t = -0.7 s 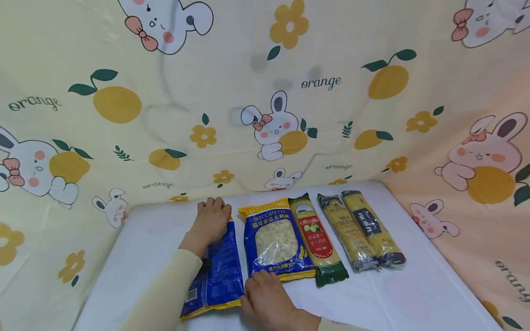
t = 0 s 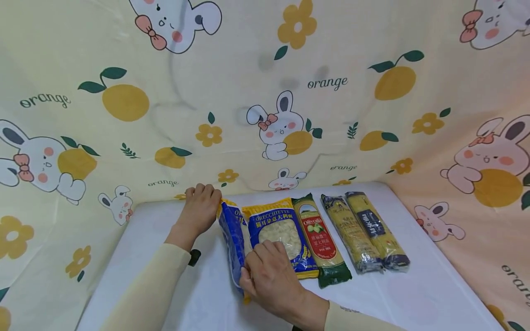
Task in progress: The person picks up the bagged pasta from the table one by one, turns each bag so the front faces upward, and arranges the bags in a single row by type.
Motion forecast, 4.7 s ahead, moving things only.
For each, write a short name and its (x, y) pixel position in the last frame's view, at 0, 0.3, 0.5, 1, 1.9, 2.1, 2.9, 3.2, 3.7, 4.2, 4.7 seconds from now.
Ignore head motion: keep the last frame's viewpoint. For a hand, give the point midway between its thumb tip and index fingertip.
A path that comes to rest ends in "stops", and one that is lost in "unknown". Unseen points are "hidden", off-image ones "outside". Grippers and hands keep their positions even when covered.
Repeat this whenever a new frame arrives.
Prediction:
blue and yellow orecchiette pasta bag: (234, 248) (235, 248) (236, 248) (235, 247) (222, 248) (220, 249) (210, 261) (209, 261) (206, 261) (206, 261) (212, 251)
left hand: (222, 200) (228, 200) (230, 202) (230, 203) (211, 210) (208, 211) (194, 221) stops
right hand: (252, 269) (248, 271) (249, 271) (250, 269) (221, 287) (223, 291) (247, 280) (244, 282) (240, 283) (239, 289) (247, 271)

